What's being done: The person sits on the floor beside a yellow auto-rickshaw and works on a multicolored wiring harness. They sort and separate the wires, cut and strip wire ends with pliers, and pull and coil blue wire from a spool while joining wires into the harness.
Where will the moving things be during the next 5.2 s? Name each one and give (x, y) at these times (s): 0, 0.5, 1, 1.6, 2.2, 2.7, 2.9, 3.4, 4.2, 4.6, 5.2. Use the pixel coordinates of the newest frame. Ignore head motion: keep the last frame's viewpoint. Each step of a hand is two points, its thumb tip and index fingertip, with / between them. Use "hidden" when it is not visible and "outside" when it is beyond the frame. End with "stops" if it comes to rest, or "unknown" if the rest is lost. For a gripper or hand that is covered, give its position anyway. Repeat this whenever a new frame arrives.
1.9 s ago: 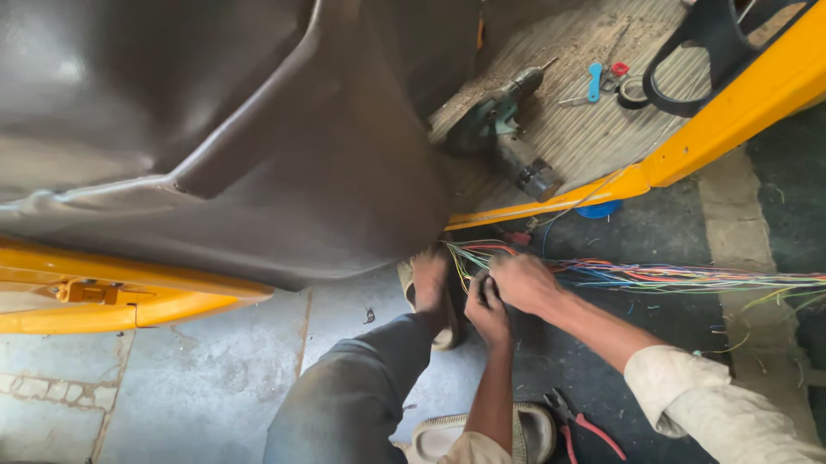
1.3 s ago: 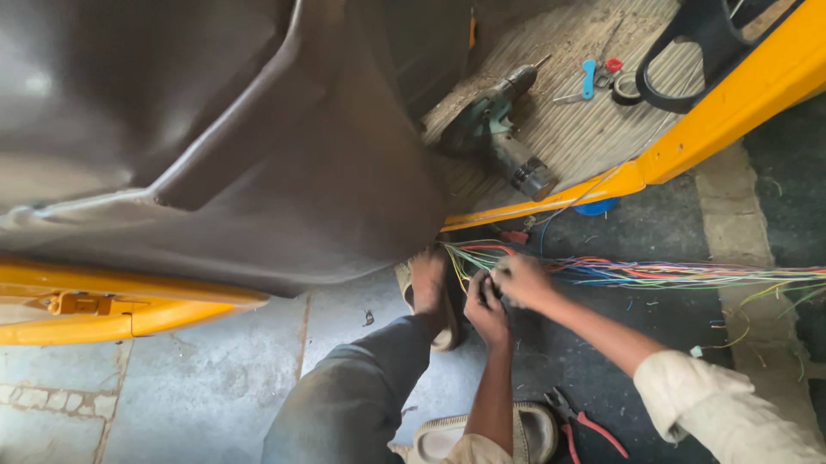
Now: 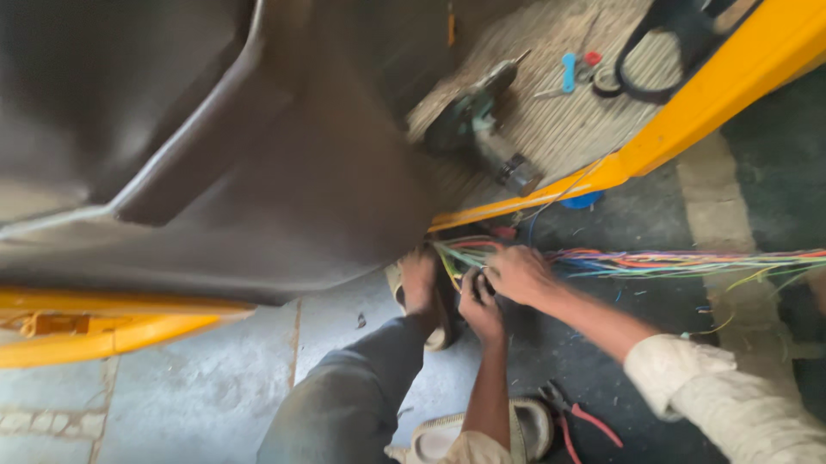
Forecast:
red-handled pliers: (569, 412) (564, 415) (558, 386) (521, 280) (529, 303) (576, 397) stops
coil of blue wire: (581, 200) (581, 200) (581, 200) (581, 200) hidden hidden hidden (660, 234) (658, 301) (700, 364) (660, 276)
multicolored wiring harness: (617, 263) (622, 261) (625, 265) (626, 266) (622, 264) (645, 255) (675, 237) stops
left hand: (479, 277)/(480, 267) (489, 271)/(489, 266) (486, 276)/(486, 272) (486, 278)/(484, 275) (480, 274)/(481, 269) (486, 264)/(494, 266) (497, 258)/(499, 258) (681, 244)/(670, 262) (753, 329)/(713, 336) (748, 387)/(701, 410) (658, 269)/(689, 297)
right hand: (498, 273)/(498, 267) (585, 448)/(574, 404) (561, 400)/(556, 373) (546, 299)/(540, 277) (529, 314)/(526, 326) (580, 201)/(582, 192) (566, 160)/(572, 141) (701, 276)/(704, 232) (732, 363)/(725, 373) outside/(807, 290) (681, 396)/(655, 392)

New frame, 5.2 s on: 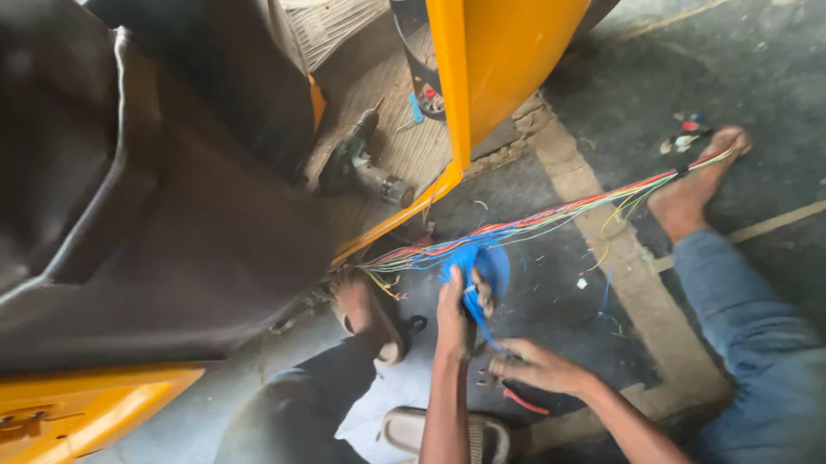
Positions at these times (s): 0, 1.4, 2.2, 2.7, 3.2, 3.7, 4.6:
coil of blue wire: (475, 273) (489, 268) (441, 250) (540, 281) (549, 307) (476, 256) (428, 256)
left hand: (452, 272)/(477, 285) (457, 262)/(476, 289) (460, 257)/(473, 259) (542, 296)/(538, 310) (554, 322)/(557, 327) (448, 248)/(467, 263) (444, 243)/(460, 253)
right hand: (501, 354)/(496, 358) (541, 297)/(536, 270) (501, 302)/(501, 312) (589, 231)/(547, 228) (580, 275)/(553, 238) (577, 237)/(587, 203) (499, 295)/(503, 313)

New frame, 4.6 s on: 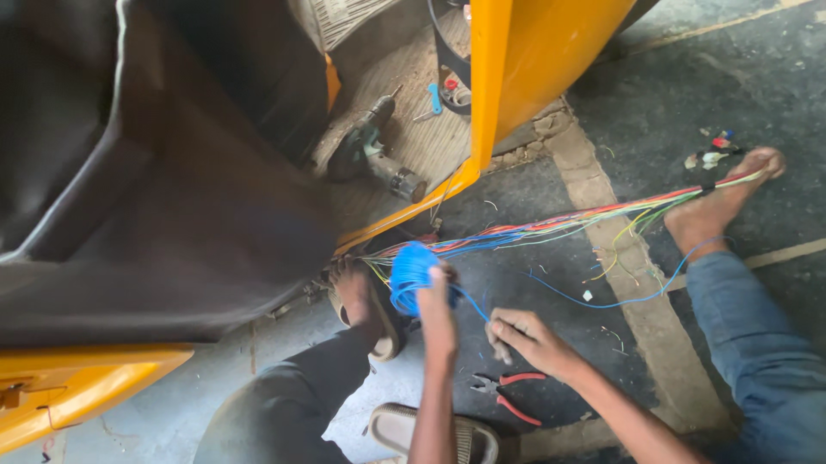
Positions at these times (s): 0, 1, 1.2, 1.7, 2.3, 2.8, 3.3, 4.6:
coil of blue wire: (421, 278) (578, 356) (591, 349) (561, 335) (542, 327) (510, 268) (503, 270) (578, 336)
left hand: (439, 267)/(455, 277) (577, 372)/(570, 373) (593, 382)/(578, 380) (594, 375)/(590, 366) (551, 349)/(559, 345) (468, 255)/(500, 270) (527, 276)/(524, 284) (600, 376)/(593, 366)
right hand: (492, 324)/(495, 342) (626, 280)/(575, 259) (633, 326)/(588, 293) (719, 227)/(684, 205) (670, 208)/(716, 182) (524, 347)/(533, 306) (548, 321)/(533, 323) (709, 236)/(652, 239)

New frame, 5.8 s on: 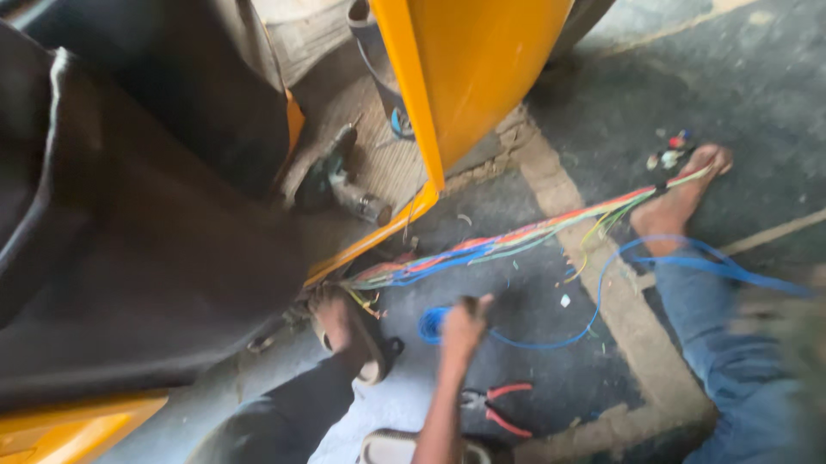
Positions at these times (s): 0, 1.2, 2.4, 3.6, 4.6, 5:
red-handled pliers: (493, 403) (496, 396) (514, 322) (470, 314) (488, 329) (442, 302)
coil of blue wire: (440, 325) (458, 344) stops
left hand: (496, 307)/(486, 312) (435, 309)/(434, 307) (455, 312)/(455, 305) (460, 310)/(459, 310) (457, 319)/(448, 336) (365, 332)/(368, 328)
right hand: (641, 177)/(634, 182) (501, 404)/(499, 380) (499, 322)/(504, 303) (479, 324)/(479, 307) (483, 322)/(485, 327) (388, 314)/(382, 293)

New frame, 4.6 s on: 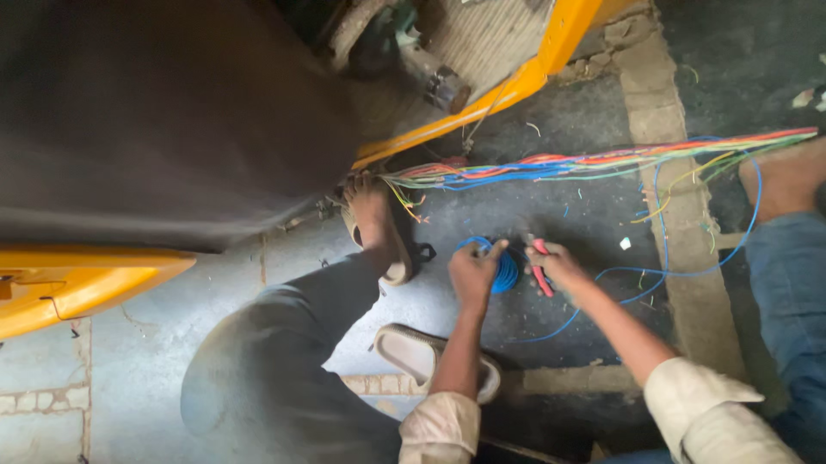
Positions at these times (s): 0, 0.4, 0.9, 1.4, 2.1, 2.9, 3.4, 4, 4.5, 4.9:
red-handled pliers: (538, 262) (499, 222) (499, 222) (499, 222) (499, 222) (499, 222) (499, 222) (499, 222) (499, 222) (525, 229)
multicolored wiring harness: (587, 164) (587, 164) (570, 174) (562, 172) stops
left hand: (502, 243)/(488, 259) (399, 236)/(402, 232) (406, 205)/(409, 200) (406, 202)/(408, 197) (404, 210)/(405, 201) stops
right hand: (528, 251)/(527, 256) (430, 222)/(427, 198) (421, 188)/(421, 186) (415, 201)/(409, 191) (408, 196)/(406, 185) (416, 204)/(410, 192) (414, 199)/(418, 208) (423, 207)/(423, 195) (414, 211)/(419, 210) (527, 263)/(552, 236)

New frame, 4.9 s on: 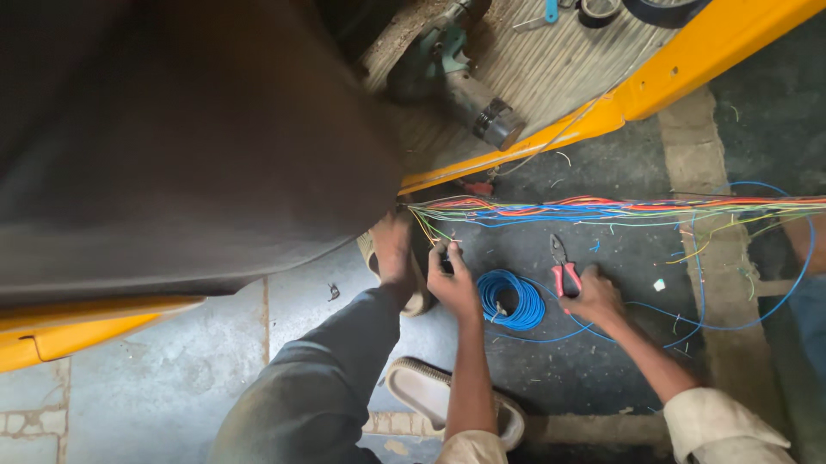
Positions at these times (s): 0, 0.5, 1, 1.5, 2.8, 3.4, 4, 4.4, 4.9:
red-handled pliers: (564, 268) (542, 266) (498, 253) (489, 256) (553, 263) (585, 276) stops
multicolored wiring harness: (604, 210) (604, 210) (602, 211) (601, 210) (612, 210) (659, 212) (688, 210) (676, 207) (668, 207)
left hand: (452, 245)/(450, 242) (452, 247)/(450, 242) (450, 248)/(447, 240) (448, 250)/(446, 242) (442, 245)/(448, 247) (513, 237)/(508, 233) (615, 230)/(629, 221) (610, 241)/(616, 230) (590, 282)/(598, 260)
right hand: (563, 304)/(590, 276) (549, 280)/(549, 261) (524, 269)/(517, 246) (506, 274)/(515, 263) (542, 283)/(555, 264) (611, 268)/(611, 271) (768, 244)/(765, 234) (783, 214)/(787, 211) (817, 266)/outside

